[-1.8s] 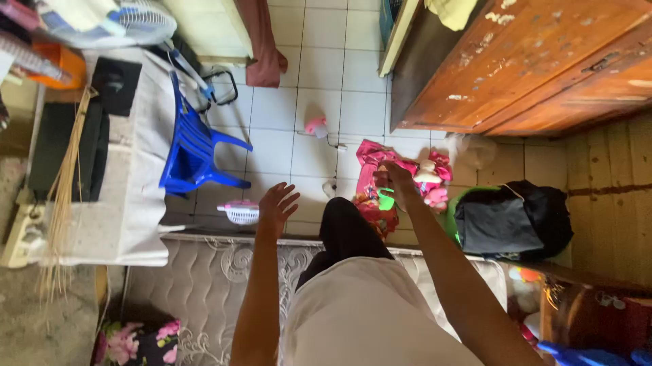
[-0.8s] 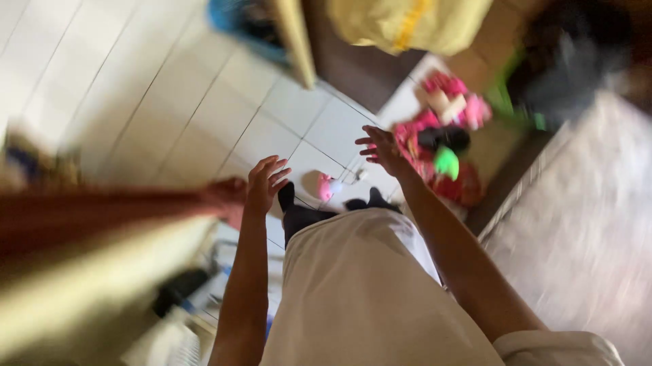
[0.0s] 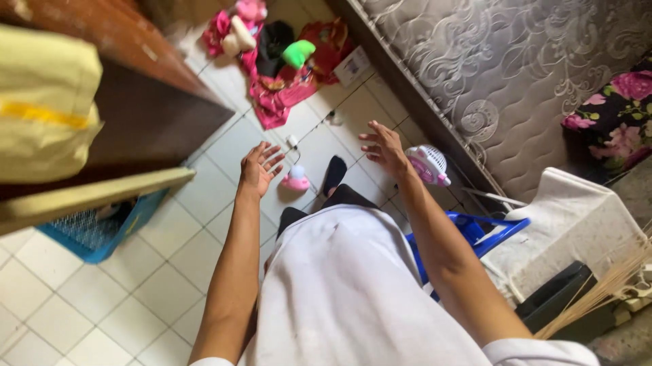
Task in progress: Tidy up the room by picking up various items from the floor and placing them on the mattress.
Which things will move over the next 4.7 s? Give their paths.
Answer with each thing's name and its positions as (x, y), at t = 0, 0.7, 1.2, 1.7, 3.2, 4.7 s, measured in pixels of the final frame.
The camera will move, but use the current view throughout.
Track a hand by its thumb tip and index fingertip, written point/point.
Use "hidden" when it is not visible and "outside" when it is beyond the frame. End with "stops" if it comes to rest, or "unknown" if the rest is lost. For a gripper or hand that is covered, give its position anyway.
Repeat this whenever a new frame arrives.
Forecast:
white and pink teddy bear: (295, 179) (295, 179) (295, 179) (292, 169) outside outside
left hand: (263, 142)/(269, 144) (294, 98)/(296, 104) (271, 123)/(270, 127) (285, 134)/(282, 135) outside outside
right hand: (374, 123)/(368, 125) (390, 115)/(384, 118) (330, 116)/(329, 121) (300, 145)/(321, 150) outside outside

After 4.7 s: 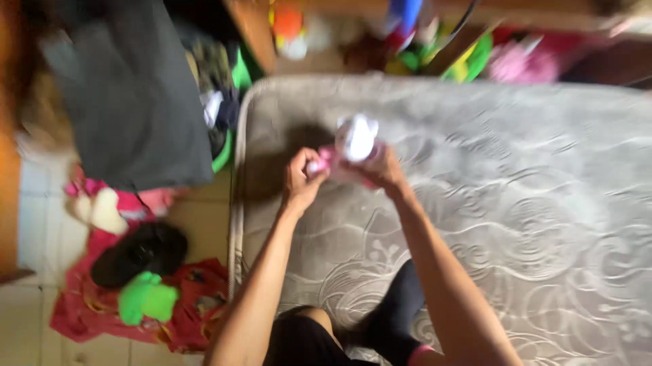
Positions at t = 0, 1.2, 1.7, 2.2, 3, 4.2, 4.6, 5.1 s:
white and pink teddy bear: (349, 153) (318, 53) (315, 53) (311, 53) (304, 50) hidden (301, 52) (301, 52)
red and white plush: (399, 39) (399, 39) (386, 37) (373, 35) (347, 54) (343, 59) (351, 51) (351, 51)
left hand: (327, 171)/(316, 165) (309, 71)/(294, 40) (309, 58)/(294, 41) (304, 61)/(291, 34) (298, 59)/(284, 31) unknown
right hand: (344, 165)/(355, 145) (323, 67)/(331, 36) unknown

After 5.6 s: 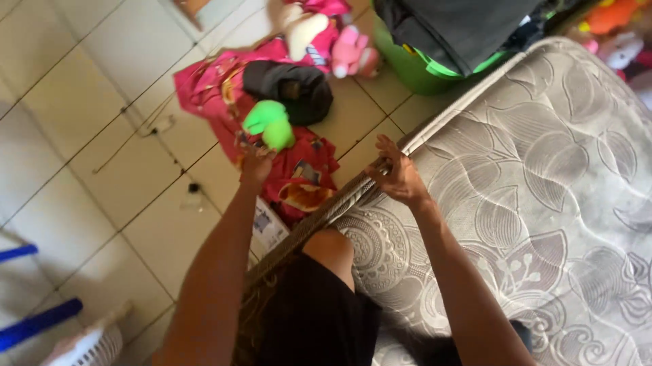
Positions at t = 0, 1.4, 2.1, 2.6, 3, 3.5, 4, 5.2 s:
green frog plush: (269, 124) (436, 150) (631, 108) (596, 49) (568, 54) (583, 48) (601, 46) (601, 46)
left hand: (276, 150)/(264, 143) (454, 155)/(451, 122) (646, 123)/outside (600, 48)/(592, 31) (594, 51)/(582, 41) (600, 52)/(590, 41) (596, 50)/(595, 35) (332, 115)/(325, 94)
right hand: (365, 169)/(378, 133) (487, 143)/(481, 133) outside (619, 45)/(624, 49) (575, 56)/(604, 50) (588, 59)/(609, 16) (627, 70)/outside (401, 102)/(402, 84)

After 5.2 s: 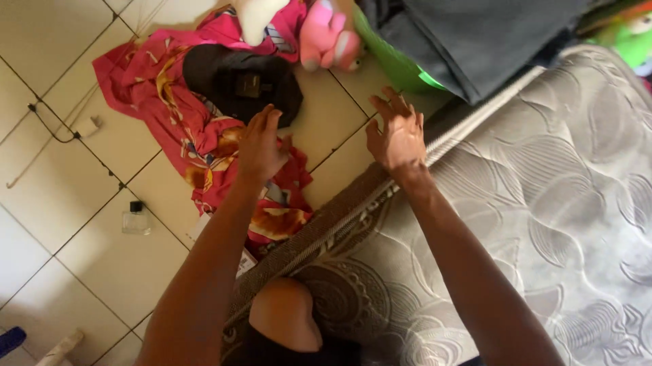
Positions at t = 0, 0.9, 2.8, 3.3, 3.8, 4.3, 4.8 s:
pink frog plush: (329, 37) (332, 95) hidden hidden hidden hidden hidden
left hand: (288, 134)/(277, 109) (303, 125)/(305, 120) (612, 85)/(628, 42) (618, 87)/(630, 43) (599, 90)/(620, 53) (322, 157)/(313, 127) (277, 35)/outside
right hand: (374, 125)/(375, 101) (350, 126)/(381, 93) unknown

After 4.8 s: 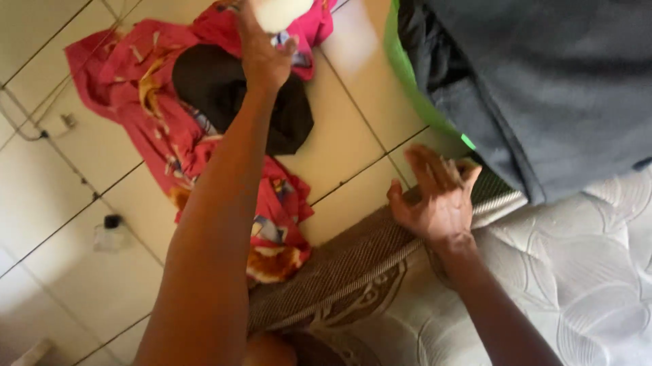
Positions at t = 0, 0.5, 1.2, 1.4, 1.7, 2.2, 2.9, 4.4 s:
cream pig plush with green snout: (280, 12) (276, 70) outside outside outside outside outside hidden
left hand: (291, 39)/outside (272, 122)/(259, 89) outside/(630, 334) outside outside outside outside (264, 228)/(249, 202)
right hand: (398, 181)/(408, 151) (393, 185)/(418, 158) outside outside outside outside outside (335, 228)/(333, 182)

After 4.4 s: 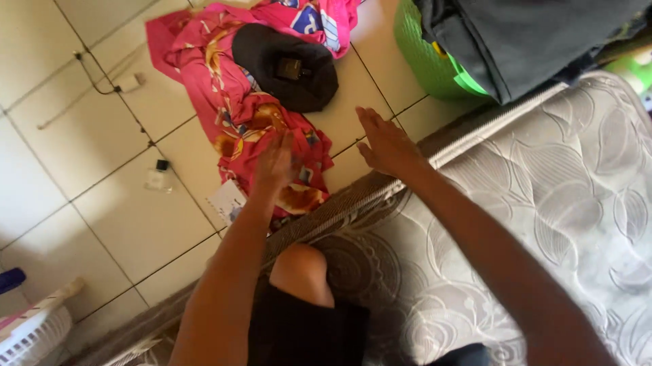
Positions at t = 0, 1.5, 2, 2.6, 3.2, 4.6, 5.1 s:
dark perfume bottle: (292, 69) (400, 117) outside hidden hidden outside hidden
left hand: (301, 158)/(291, 133) (407, 140)/(387, 102) outside unknown
right hand: (361, 149)/(361, 110) (410, 138)/(411, 107) outside unknown

